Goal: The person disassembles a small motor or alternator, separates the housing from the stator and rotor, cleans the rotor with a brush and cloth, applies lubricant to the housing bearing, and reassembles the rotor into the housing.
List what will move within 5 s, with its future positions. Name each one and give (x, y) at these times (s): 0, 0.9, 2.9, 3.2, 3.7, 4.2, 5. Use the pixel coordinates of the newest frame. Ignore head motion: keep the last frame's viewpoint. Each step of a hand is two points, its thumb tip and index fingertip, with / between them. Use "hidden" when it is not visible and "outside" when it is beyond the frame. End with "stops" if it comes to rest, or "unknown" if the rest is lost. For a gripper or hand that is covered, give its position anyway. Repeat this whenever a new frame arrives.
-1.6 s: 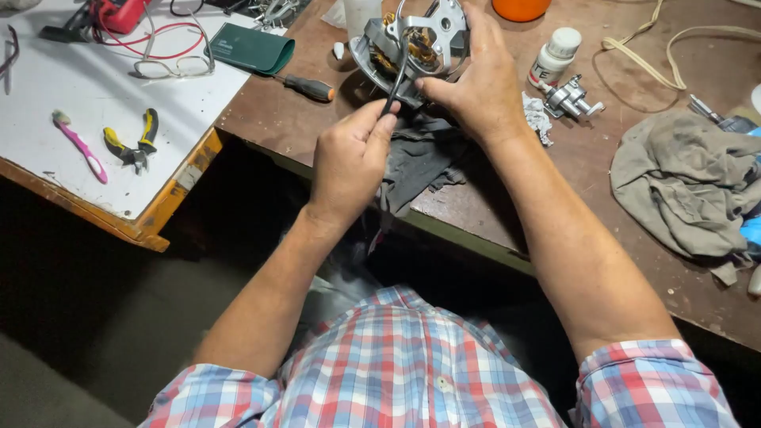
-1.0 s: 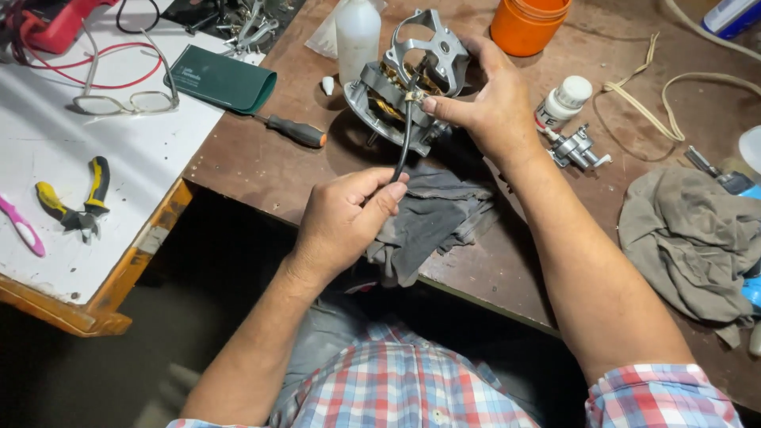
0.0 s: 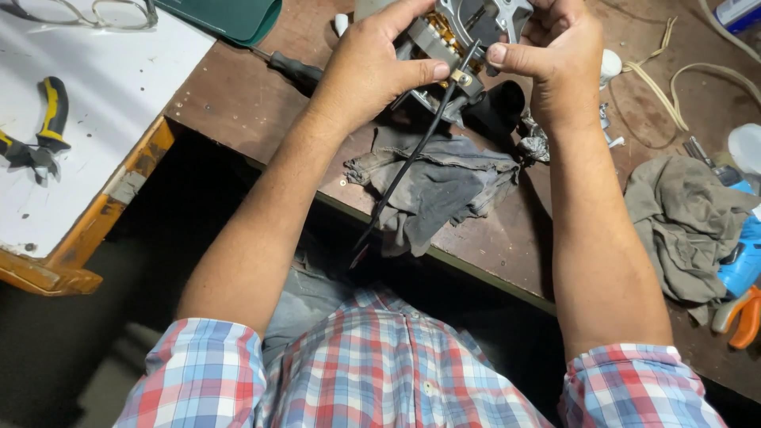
copper-wound stator with metal bracket and black cable: (461, 26) (463, 60) (479, 48) (478, 42) (474, 50) (471, 52) (454, 64)
round vented metal motor housing: (435, 93) (412, 79) (437, 105) (435, 101) (427, 96) (424, 98) (424, 111)
left hand: (448, 70)/outside (399, 220)/(386, 197) outside outside outside outside (438, 92)/(394, 6)
right hand: (484, 57)/outside (542, 96)/(543, 37) (539, 20)/outside (529, 18)/(510, 2) (518, 29)/(498, 14) (501, 45)/(487, 26) (496, 49)/(483, 16)

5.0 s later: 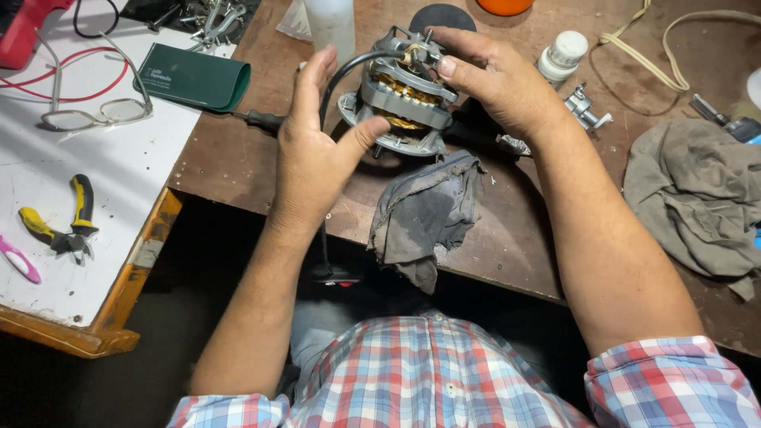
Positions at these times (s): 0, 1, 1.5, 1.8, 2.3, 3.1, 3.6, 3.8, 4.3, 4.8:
copper-wound stator with metal bracket and black cable: (408, 86) (418, 87) (415, 94) (415, 92) (413, 92) (417, 94) (429, 75) (460, 68) (473, 52) (464, 58)
round vented metal motor housing: (390, 134) (396, 129) (394, 132) (391, 129) (391, 129) (394, 131) (405, 104) (421, 97) (417, 81) (413, 84)
left hand: (386, 120)/(331, 53) (405, 139)/(367, 64) (404, 138)/(368, 65) (407, 139)/(368, 64) (406, 141)/(368, 64) (407, 146)/(375, 68) (421, 107)/(374, 45) (442, 92)/(404, 36) (486, 165)/(478, 165) (504, 200)/(508, 154)
right hand: (439, 66)/(429, 34) (443, 96)/(444, 35) (438, 107)/(428, 45) (435, 109)/(427, 46) (445, 98)/(434, 49) (456, 98)/(441, 39) (437, 113)/(437, 54) (462, 89)/(460, 86) (468, 69)/(460, 94) (492, 48)/(473, 35)

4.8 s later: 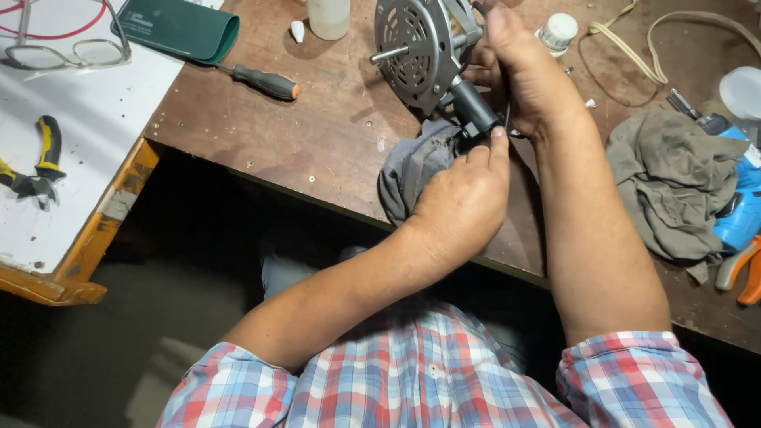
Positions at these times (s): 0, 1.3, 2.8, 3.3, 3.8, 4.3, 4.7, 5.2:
copper-wound stator with metal bracket and black cable: (461, 26) (448, 21) (452, 30) (468, 15) (485, 8) (488, 25) (459, 41) (448, 47)
round vented metal motor housing: (409, 50) (399, 47) (405, 54) (407, 48) (394, 51) (360, 66) (322, 101) (312, 106)
cylindrical rotor with steel shaft: hidden hidden hidden hidden (432, 42) (405, 51) (351, 68) (341, 77)
left hand: (489, 174)/(496, 128) (421, 69)/outside (453, 127)/outside (462, 103)/outside (439, 83)/outside (373, 95)/outside (315, 121)/(269, 18) (311, 149)/(263, 34)
right hand: (489, 15)/(471, 6) (450, 29)/(447, 33) (450, 86)/(472, 23) (465, 61)/(484, 7) (492, 32)/outside (523, 15)/outside (497, 28)/(496, 34) (486, 38)/(473, 26)

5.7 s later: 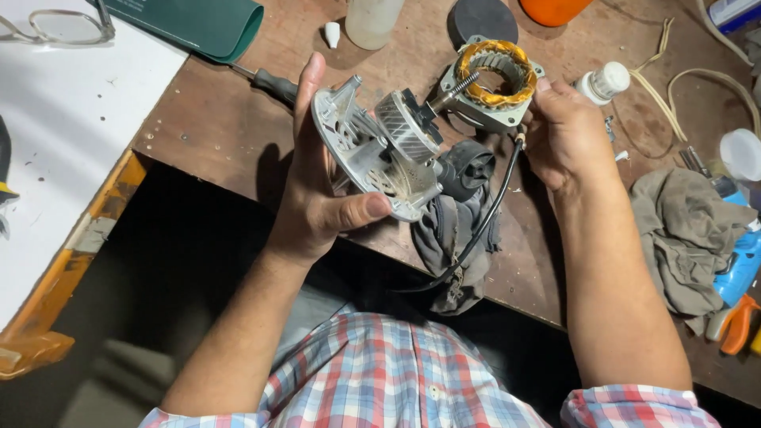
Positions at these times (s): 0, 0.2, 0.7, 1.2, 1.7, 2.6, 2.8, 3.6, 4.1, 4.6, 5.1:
round vented metal motor housing: (369, 157) (367, 150) (376, 176) (371, 194) (366, 202) (393, 201) (405, 197) (531, 196) (554, 217) (526, 180) (525, 163)
cylindrical rotor with steel shaft: (408, 126) (406, 121) (424, 150) (414, 175) (410, 190) (432, 179) (445, 174) (555, 224) (571, 260) (540, 229) (539, 257)
left hand: (380, 204)/(314, 64) (372, 190)/(307, 62) (377, 226)/(316, 76) (368, 254)/(317, 91) (379, 252)/(342, 114) (405, 244)/(370, 137) (411, 266)/(344, 116) (492, 234)/(512, 131) (481, 241)/(536, 198) (459, 209)/(510, 172) (444, 199)/(507, 155)
right hand: (534, 86)/(530, 89) (527, 93)/(514, 71) (550, 92)/(569, 53) (469, 173)/(461, 136) (427, 145)/(435, 154) (471, 115)/(467, 128) (495, 106)/(481, 119) (547, 217)/(546, 213) (507, 260)/(569, 197) (498, 240)/(500, 188) (490, 260)/(532, 213)

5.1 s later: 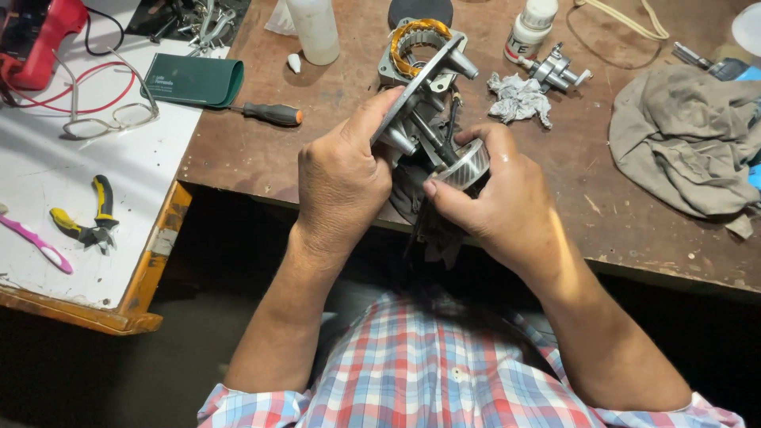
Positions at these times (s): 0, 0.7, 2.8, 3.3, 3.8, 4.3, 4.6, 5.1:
round vented metal motor housing: (419, 92) (327, 89) hidden (315, 150) (308, 143) stops
cylindrical rotor with steel shaft: (461, 168) (532, 164) (595, 105) (552, 117) (637, 19) outside outside outside
left hand: (369, 141)/(396, 89) (315, 108)/(313, 116) unknown
right hand: (432, 186)/(463, 138) (504, 181)/(530, 141) (694, 178)/(745, 143) (532, 147)/(575, 76) (602, 48)/outside (423, 2)/outside (412, 12)/outside (405, 8)/outside

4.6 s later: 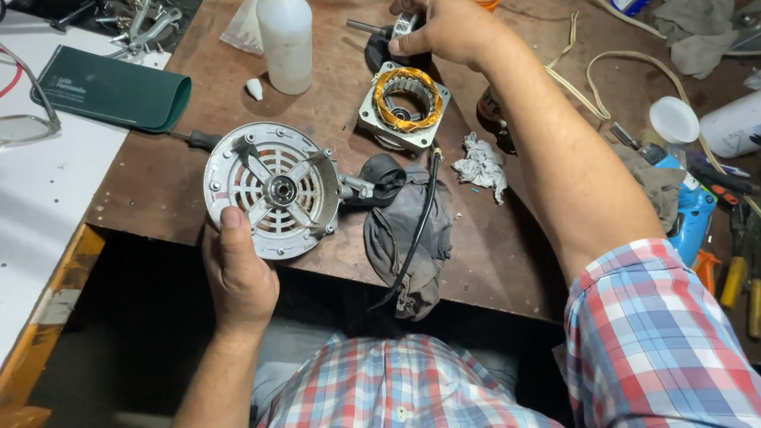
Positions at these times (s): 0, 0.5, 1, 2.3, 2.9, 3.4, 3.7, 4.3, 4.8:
black-handled paintbrush: hidden hidden hidden (602, 167) (483, 241) (531, 196) (424, 157) (383, 139) (385, 154)
left hand: (228, 212)/(240, 171) (230, 209)/(247, 168) (225, 214)/(232, 170) (228, 204)/(231, 158) (228, 201)/(238, 145) (234, 203)/(244, 149) (239, 196)/(247, 145) (247, 199)/(251, 151) (252, 202)/(249, 153)
right hand: (391, 51)/(394, 15) (385, 46)/(408, 17) (602, 42)/(596, 38) (583, 152)/(572, 147) (532, 252)/(472, 239) (535, 197)/(549, 186) (411, 144)/(438, 150) (356, 143)/(371, 163) (364, 136)/(388, 155)

